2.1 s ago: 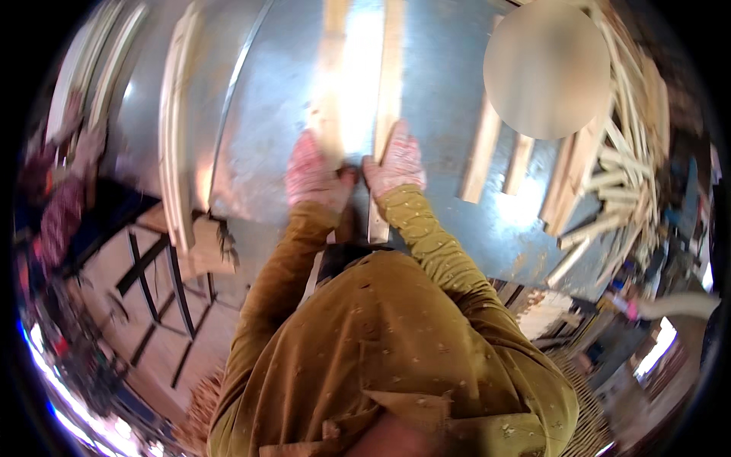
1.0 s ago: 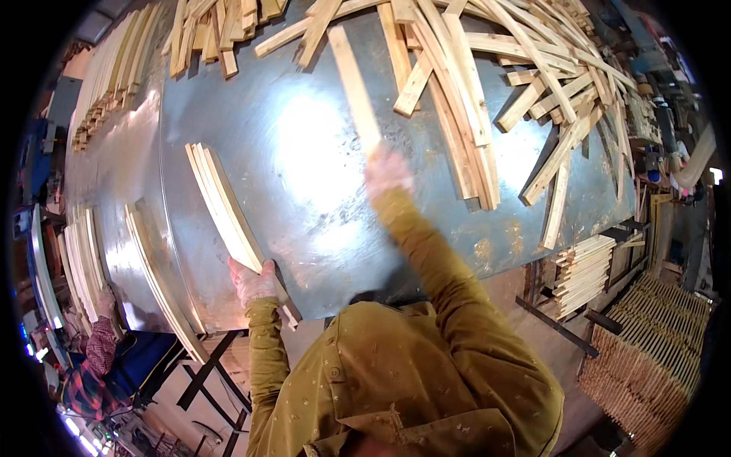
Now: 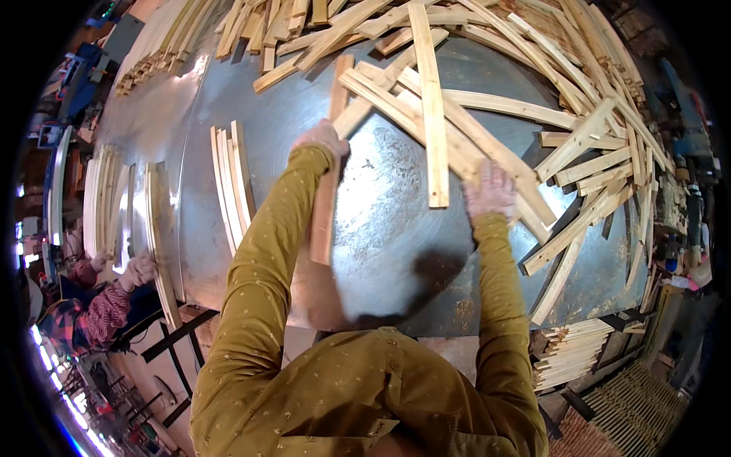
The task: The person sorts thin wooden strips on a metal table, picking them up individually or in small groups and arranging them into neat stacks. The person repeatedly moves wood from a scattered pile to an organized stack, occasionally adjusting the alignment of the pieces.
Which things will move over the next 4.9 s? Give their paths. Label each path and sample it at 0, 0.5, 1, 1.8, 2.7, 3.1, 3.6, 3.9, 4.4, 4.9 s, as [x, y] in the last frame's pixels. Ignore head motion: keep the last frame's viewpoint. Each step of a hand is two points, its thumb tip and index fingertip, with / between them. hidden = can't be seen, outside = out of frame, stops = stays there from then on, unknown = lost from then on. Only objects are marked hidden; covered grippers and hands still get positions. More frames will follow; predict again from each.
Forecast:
orange-toned wooden strip: [329, 166] [355, 230] [343, 242] [341, 215] [242, 229] hidden hidden hidden hidden hidden
light wooden strip: [377, 91] [312, 178] [300, 203] [285, 201] [232, 227] hidden hidden hidden hidden hidden
flat wooden strip: [417, 126] [374, 165] [374, 165] [348, 186] [249, 230] hidden hidden hidden hidden hidden
long pale wooden strip: [433, 103] [353, 159] [350, 122] [344, 168] [257, 226] hidden hidden hidden hidden hidden
pair of curved wooden strips: [485, 143] [490, 138] [490, 138] [490, 138] [489, 140] [397, 186] [255, 214] [249, 229] stops
curved knotted wooden strip: hidden hidden hidden hidden [421, 95] [421, 95] [430, 114] [424, 124] [351, 162] [310, 177]
curved reddish wooden strip: hidden [478, 155] [478, 155] [478, 155] [478, 155] [462, 139] [444, 165] [444, 165] [450, 194] [470, 131]
left hand: [347, 144]/[323, 136] [346, 219]/[366, 214] [340, 248]/[358, 245] [314, 246]/[308, 253] [253, 288]/[208, 275] [406, 221]/[411, 216] [273, 265]/[244, 253] [369, 250]/[351, 225] [396, 225]/[350, 199] [331, 223]/[322, 208]
right hand: [460, 182]/[483, 159] [389, 194]/[420, 149] [401, 187]/[407, 138] [353, 254]/[351, 238] [461, 144]/[484, 127] [438, 143]/[453, 114] [469, 165]/[483, 137] [410, 159]/[418, 145] [431, 197]/[441, 163] [471, 124]/[460, 108]

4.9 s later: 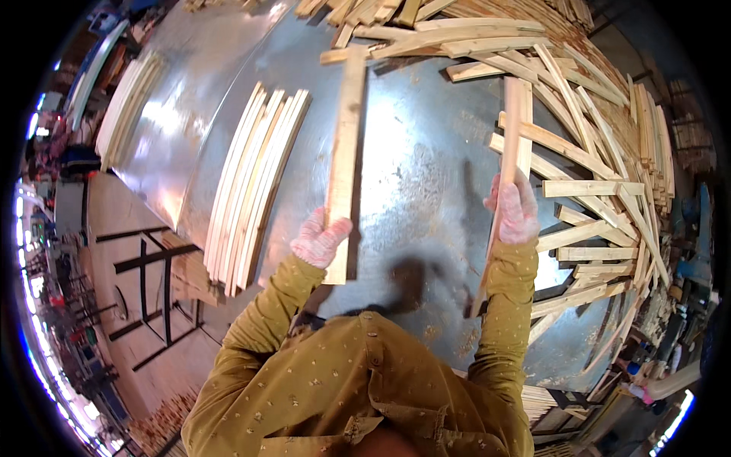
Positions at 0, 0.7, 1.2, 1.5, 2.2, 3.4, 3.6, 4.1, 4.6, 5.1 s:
curved knotted wooden strip: [344, 166] [306, 175] [277, 183] hidden hidden hidden hidden hidden hidden hidden
curved reddish wooden strip: [505, 189] [497, 231] [508, 235] hidden hidden hidden hidden hidden hidden hidden
tan wooden strip: hidden [375, 55] [399, 144] [492, 283] [507, 413] hidden hidden hidden hidden hidden
pair of pale wooden strips: hidden hidden hidden hidden hidden [386, 98] [418, 148] [432, 206] [375, 212] [318, 179]
pinkish wooden strip: hidden hidden [455, 234] [455, 234] [455, 234] [455, 234] [455, 234] [455, 234] [430, 204] [422, 189]
left hand: [348, 217]/[344, 199] [411, 63]/[410, 36] [397, 202]/[403, 181] [392, 239]/[427, 219] [499, 194]/[511, 169] [387, 112]/[359, 89] [410, 124]/[386, 122] [436, 220]/[412, 210] [363, 210]/[394, 216] [314, 219]/[296, 203]
right hand: [509, 183]/[505, 162] [480, 235]/[487, 231] [514, 236]/[543, 225] [502, 297]/[517, 273] [500, 410]/[502, 411] [440, 155]/[454, 124] [439, 207]/[449, 192] [409, 269]/[432, 231] [436, 255]/[419, 239] [416, 260]/[427, 239]

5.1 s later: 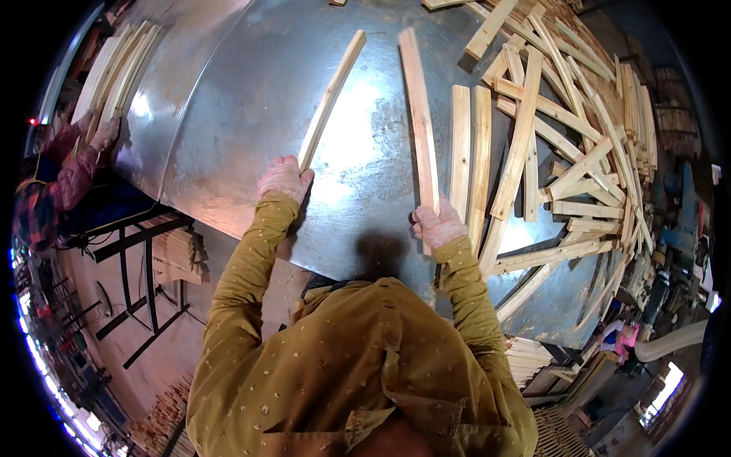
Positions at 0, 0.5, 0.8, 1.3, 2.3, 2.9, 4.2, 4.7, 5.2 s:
pair of pale wooden strips: [318, 126] [224, 115] [237, 111] [217, 156] [217, 121] [229, 142] [233, 145] [224, 154] [224, 154]
pinkish wooden strip: [423, 137] [320, 161] [320, 161] [342, 158] [219, 131] [234, 148] [236, 147] [224, 156] [224, 156]
cream wooden strip: [459, 171] [459, 171] [454, 184] [411, 170] [434, 163] [429, 156] [422, 136] [419, 155] [423, 157]
bunch of wooden strips: [520, 135] [520, 135] [520, 135] [520, 135] [520, 135] [520, 135] [520, 135] [519, 142] [489, 173]
left hand: [312, 169]/[291, 155] [228, 137]/[215, 137] [245, 153]/[220, 134] [347, 158]/[334, 155] [214, 167]/[197, 151] [237, 177]/[220, 163] [228, 191]/[221, 170] [387, 189]/[397, 188] [401, 198]/[392, 168]
right hand: [421, 205]/[429, 187] [465, 209]/[494, 188] [436, 219]/[464, 201] [384, 188]/[410, 159] [404, 211]/[434, 190] [412, 210]/[427, 190] [383, 151]/[421, 129] [476, 155]/[521, 155] [506, 140]/[477, 130]

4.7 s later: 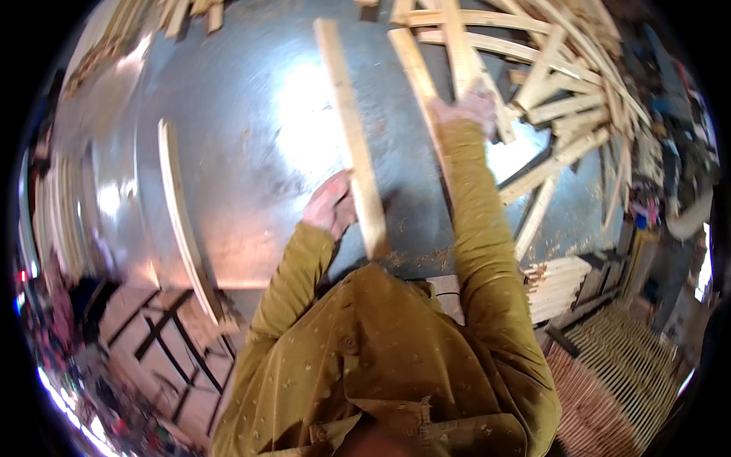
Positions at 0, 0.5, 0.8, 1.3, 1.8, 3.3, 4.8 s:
cream wooden strip: [354, 137] [364, 132] [353, 181] [290, 169] [271, 170] [269, 194] hidden
yellowish wooden strip: [432, 120] [432, 120] [432, 120] [418, 142] [292, 171] [296, 181] hidden
bunch of wooden strips: [463, 69] [445, 120] [360, 141] [302, 159] [284, 170] [281, 186] hidden
bundle of flat wooden strips: hidden hidden hidden [487, 88] [476, 60] [397, 149] hidden
left hand: [345, 182]/[360, 172] [368, 180]/[348, 153] [373, 193]/[352, 174] [312, 208]/[290, 189] [300, 237]/[252, 221] [410, 194]/[386, 175] outside
right hand: [426, 101]/[473, 80] [444, 74]/[409, 78] [372, 97]/[363, 92] [402, 172]/[419, 148] [466, 104]/[493, 87] [414, 151]/[380, 143] [431, 2]/outside

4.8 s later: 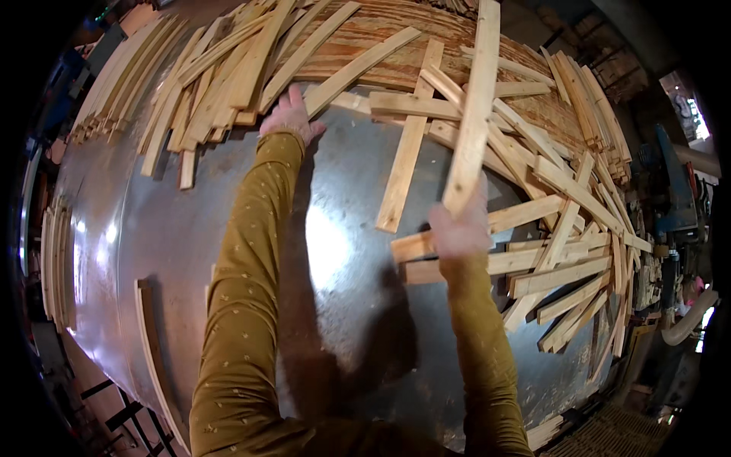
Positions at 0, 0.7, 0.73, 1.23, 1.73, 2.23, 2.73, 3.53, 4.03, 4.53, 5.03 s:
pair of pale wooden strips: [154, 360] [154, 360] [154, 360] [154, 360] [154, 360] [154, 360] [154, 360] [154, 360] [154, 360] [145, 325] [142, 343]
slim wooden strip: [354, 71] [299, 310] [298, 311] [278, 346] [228, 349] hidden hidden hidden hidden hidden hidden
long curved wooden strip: [477, 109] [381, 301] [376, 306] [347, 340] [242, 333] [226, 352] [226, 352] hidden hidden hidden hidden
flat tan wooden strip: [411, 135] [411, 135] [411, 135] [411, 135] [411, 135] [411, 135] [411, 135] [411, 135] [411, 135] [411, 135] [352, 329]
golden wooden strip: hidden hidden hidden hidden [405, 265] [421, 250] [310, 372] [271, 360] [258, 351] hidden hidden
pair of thin wooden strips: hidden [475, 312] [475, 312] [475, 312] [475, 312] [445, 306] [475, 326] [291, 376] [276, 347] [156, 348] [150, 350]
left hand: [321, 125]/[298, 95] [334, 384]/[332, 358] [344, 395]/[334, 369] [292, 426]/[254, 414] [225, 412]/[195, 394] [369, 300]/[355, 249] [313, 436]/[303, 391] [268, 417]/[249, 403] [214, 411]/[183, 397] [153, 366]/[150, 354] [183, 391]/[156, 365]
right hand: [431, 204]/[472, 166] [370, 404]/[357, 373] [363, 415]/[351, 386] [341, 430]/[333, 410] [248, 438]/[262, 413] [408, 325]/[459, 296] [466, 326]/[487, 290] [281, 393]/[319, 355] [267, 370]/[292, 338] [147, 375]/[168, 351] [333, 350]/[369, 321]

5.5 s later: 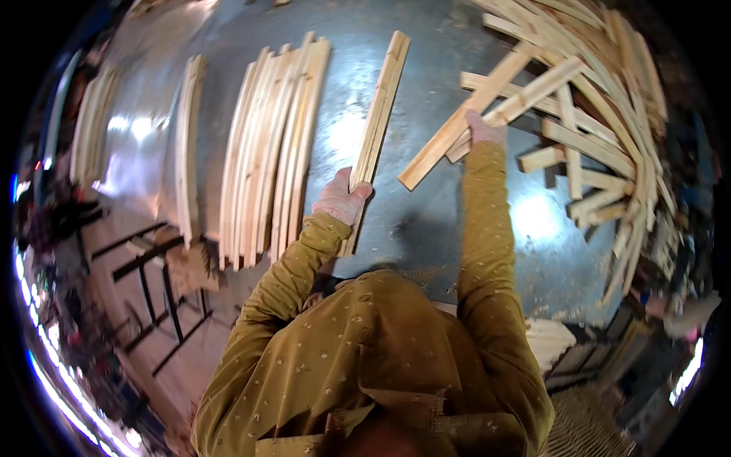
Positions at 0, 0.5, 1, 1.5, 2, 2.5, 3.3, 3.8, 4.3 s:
flat tan wooden strip: [372, 139] [299, 151] hidden hidden hidden hidden hidden hidden hidden
brownish wooden strip: [466, 117] [466, 117] [359, 146] [323, 140] [323, 140] hidden hidden hidden hidden
whitish wooden strip: [516, 105] [386, 128] [324, 142] [304, 138] hidden hidden hidden hidden hidden
handful of wooden strips: hidden hidden hidden [581, 72] [508, 145] [433, 148] [328, 133] [318, 148] hidden
yellow-brown wooden strip: hidden hidden hidden [576, 82] [514, 162] [439, 155] [295, 149] [443, 274] [522, 375]
left hand: [368, 187]/[352, 172] [379, 194]/[360, 170] [322, 224]/[301, 212] [334, 225]/[297, 195] [429, 191]/[389, 139] [404, 191]/[417, 190] [297, 203]/[301, 176] [389, 234]/[399, 200] [390, 169]/[376, 128]
right hand: [472, 113]/[497, 119] [406, 163]/[424, 152] [344, 192]/[349, 186] [546, 77]/[565, 42] [483, 183]/[473, 152] [426, 171]/[426, 155] [321, 180]/[338, 158] [498, 316]/[508, 303] [522, 373]/[516, 374]

